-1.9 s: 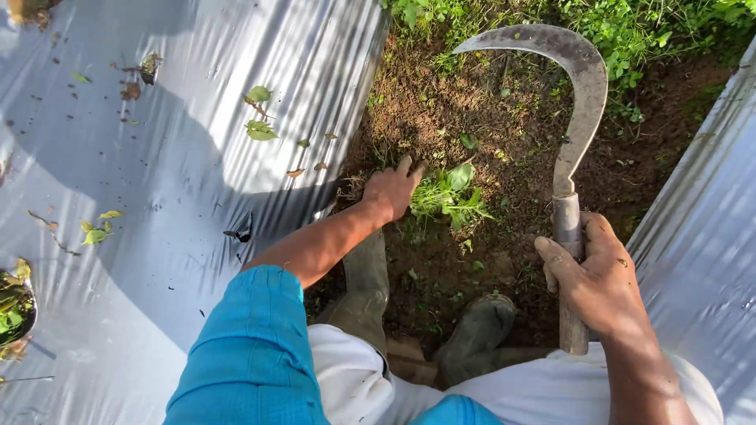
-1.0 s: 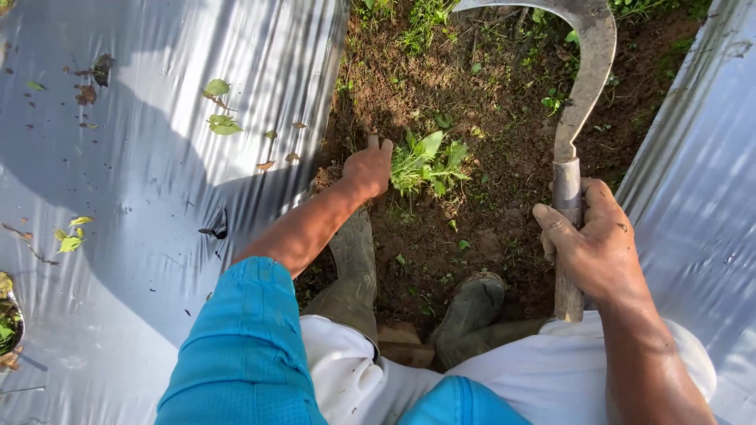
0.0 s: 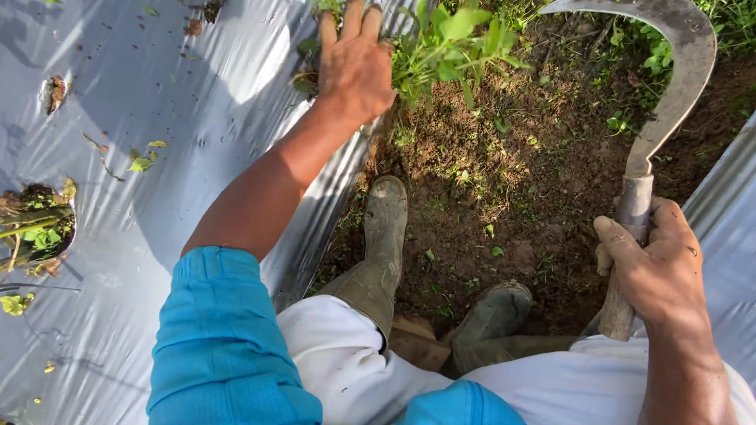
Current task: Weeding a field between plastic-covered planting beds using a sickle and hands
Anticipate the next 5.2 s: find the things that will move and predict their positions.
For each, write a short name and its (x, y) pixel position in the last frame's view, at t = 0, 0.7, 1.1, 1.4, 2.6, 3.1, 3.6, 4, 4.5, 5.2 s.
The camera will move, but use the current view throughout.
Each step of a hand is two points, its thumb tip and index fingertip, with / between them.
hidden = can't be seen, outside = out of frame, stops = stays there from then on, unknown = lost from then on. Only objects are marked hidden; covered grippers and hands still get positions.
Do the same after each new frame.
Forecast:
curved sickle with wooden handle: (640, 156) (715, 140) outside outside outside outside outside outside (751, 249) (585, 185)
bunch of green weeds: (437, 53) (435, 172) (555, 147) (682, 120) outside outside (605, 171) (628, 155) (548, 129) (610, 136)
left hand: (377, 85)/(378, 69) (423, 134)/(404, 146) (520, 102)/(533, 105) (662, 66)/(675, 59) outside outside (612, 118)/(651, 119) (640, 108)/(638, 106) (567, 88)/(551, 78) (632, 98)/(627, 92)
right hand: (601, 221)/(620, 221) (647, 210)/(667, 217) outside outside outside outside outside outside (680, 267)/(690, 277) (541, 186)/(535, 203)

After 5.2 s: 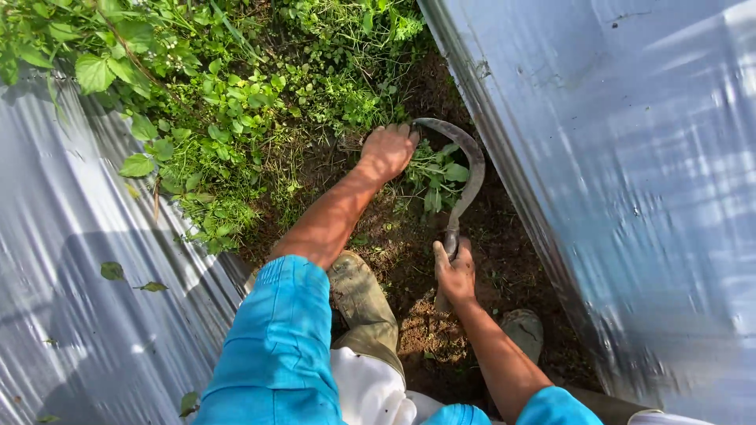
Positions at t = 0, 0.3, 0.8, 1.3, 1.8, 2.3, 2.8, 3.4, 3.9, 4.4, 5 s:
curved sickle with wooden handle: (461, 207) (441, 200) (440, 216) (436, 206) (441, 183) (432, 212) (410, 197) (393, 211) (402, 230) (416, 198) (436, 207)
bunch of green weeds: (432, 174) (424, 166) (365, 191) (368, 197) (371, 190) (363, 189) (363, 196) (364, 205) (374, 196) (361, 197) (362, 224)
left hand: (412, 146)/(407, 139) (390, 150)/(395, 143) (333, 169)/(327, 171) (330, 194)/(335, 185) (329, 195)/(333, 181) (329, 203)/(326, 189) (326, 206)/(327, 187) (316, 212)/(325, 190) (341, 192)/(353, 174) (324, 198)/(328, 193) (315, 222)/(332, 212)
right hand: (437, 244)/(449, 250) (421, 233)/(429, 239) (411, 246)/(418, 250) (406, 236)/(414, 240) (416, 218)/(430, 218) (416, 255)/(428, 249) (407, 236)/(418, 229) (392, 246)/(402, 240) (407, 289)/(416, 286) (406, 257)/(419, 256) (420, 267)/(431, 265)

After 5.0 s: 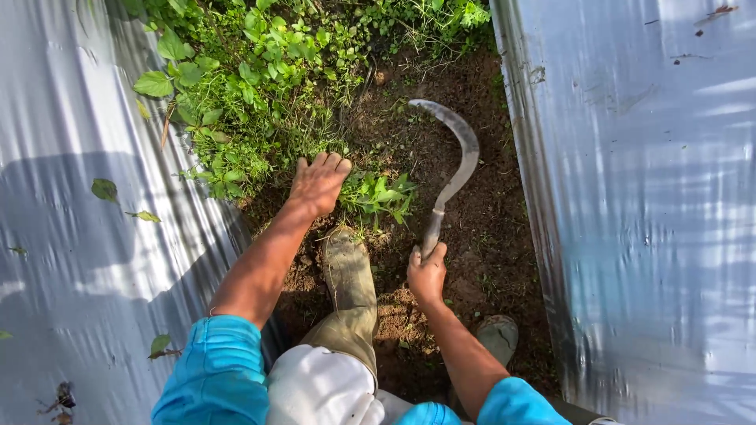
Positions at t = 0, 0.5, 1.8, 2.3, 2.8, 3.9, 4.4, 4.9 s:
curved sickle with wooden handle: (444, 197) (454, 188) (413, 225) (411, 175) (410, 165) (424, 195) (435, 192) (424, 164)
bunch of green weeds: (373, 196) (378, 206) (370, 208) (351, 196) (344, 200) (354, 227) (350, 209) (338, 200)
left hand: (327, 184)/(345, 177) (329, 196)/(352, 182) (323, 207)/(336, 192) (302, 205)/(312, 190) (293, 212)/(302, 192) (313, 214)/(327, 210) (313, 206)/(319, 200) (292, 211)/(299, 199)
right hand: (416, 252)/(426, 252) (428, 241)/(438, 239) (407, 284)/(415, 280) (401, 243)/(412, 237) (416, 227)/(427, 214) (436, 258)/(444, 248) (433, 257)/(439, 252) (404, 228)/(412, 225)

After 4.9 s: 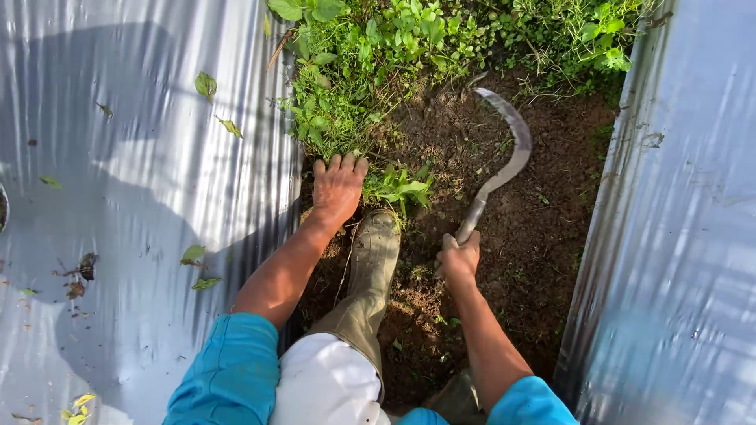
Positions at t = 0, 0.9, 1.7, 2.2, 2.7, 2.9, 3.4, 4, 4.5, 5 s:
curved sickle with wooden handle: (489, 187) (460, 153) (431, 150) (419, 165) (451, 131) (415, 126) (408, 152) (416, 174) (391, 104) (441, 110)
bunch of green weeds: (396, 188) (387, 177) (385, 176) (382, 172) (380, 167) (379, 164) (374, 152) (369, 147) (360, 134) (369, 129)
left hand: (349, 182)/(360, 173) (338, 174)/(349, 171) (339, 174)/(348, 162) (334, 178)/(348, 160) (334, 175)/(344, 155) (335, 177)/(345, 154) (337, 183)/(344, 155) (336, 179)/(347, 156) (334, 178)/(346, 158) (339, 174)/(351, 152)
right hand: (446, 239)/(453, 239) (438, 215)/(445, 210) (433, 212)/(451, 197) (432, 219)/(439, 209) (453, 194)/(460, 187) (425, 190)/(432, 179) (421, 216)/(426, 203) (427, 235)/(433, 221) (401, 174)/(413, 152) (419, 185)/(429, 175)

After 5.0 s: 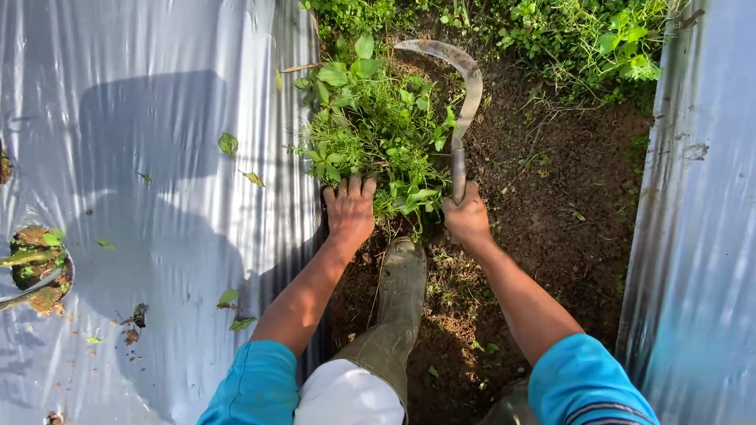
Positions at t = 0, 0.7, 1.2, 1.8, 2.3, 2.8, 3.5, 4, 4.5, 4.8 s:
curved sickle with wooden handle: (458, 132) (448, 173) (443, 213) (465, 235) (465, 254) (536, 195) (522, 185) (509, 163) (465, 144) (489, 185)
bunch of green weeds: (387, 159) (393, 155) (412, 178) (429, 233) (432, 243) (340, 138) (430, 230) stops
left hand: (361, 206)/(372, 183) (370, 158)/(363, 160) (380, 189)/(378, 185) (391, 235)/(396, 233) (385, 248)/(383, 253) (311, 170)/(312, 178) (392, 237)/(396, 238) stops
right hand: (443, 210)/(452, 198) (455, 241)/(465, 224) (474, 269)/(482, 244) (495, 284)/(505, 255) (488, 302)/(494, 280) (507, 257)/(514, 259) (483, 245)/(501, 237) (466, 231)/(480, 222) (465, 216)/(474, 202) (504, 252)/(511, 242)

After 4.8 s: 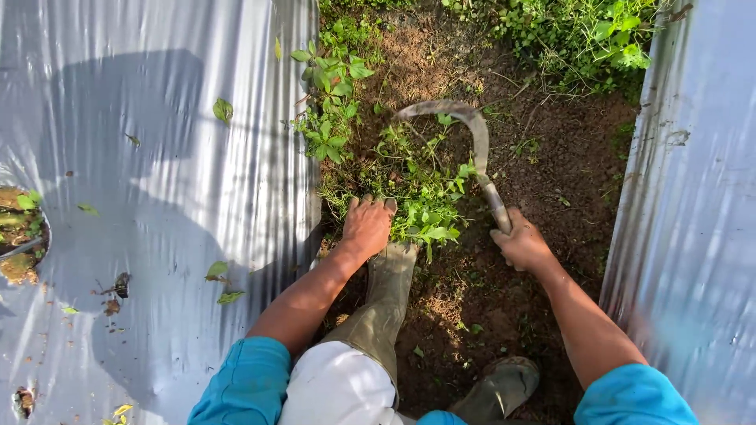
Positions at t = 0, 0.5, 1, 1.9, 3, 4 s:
curved sickle with wooden handle: (481, 169) (492, 202) (499, 199) (452, 246) (459, 257) (507, 174)
bunch of green weeds: (421, 210) (428, 216) (427, 219) (427, 216) (440, 222) (421, 211)
small broad-leaved weed clump: (328, 103) (328, 103) (328, 103) (328, 103) (328, 103) (343, 92)
left hand: (380, 220)/(386, 216) (381, 228)/(390, 221) (377, 225)/(394, 211) (376, 227)/(389, 209) (398, 233)/(411, 217) (353, 137)/(345, 146)
right hand: (493, 233)/(499, 225) (494, 266)/(499, 254) (485, 256)/(495, 248) (483, 310)/(481, 298) (470, 299)/(476, 286) (477, 240)/(500, 229)

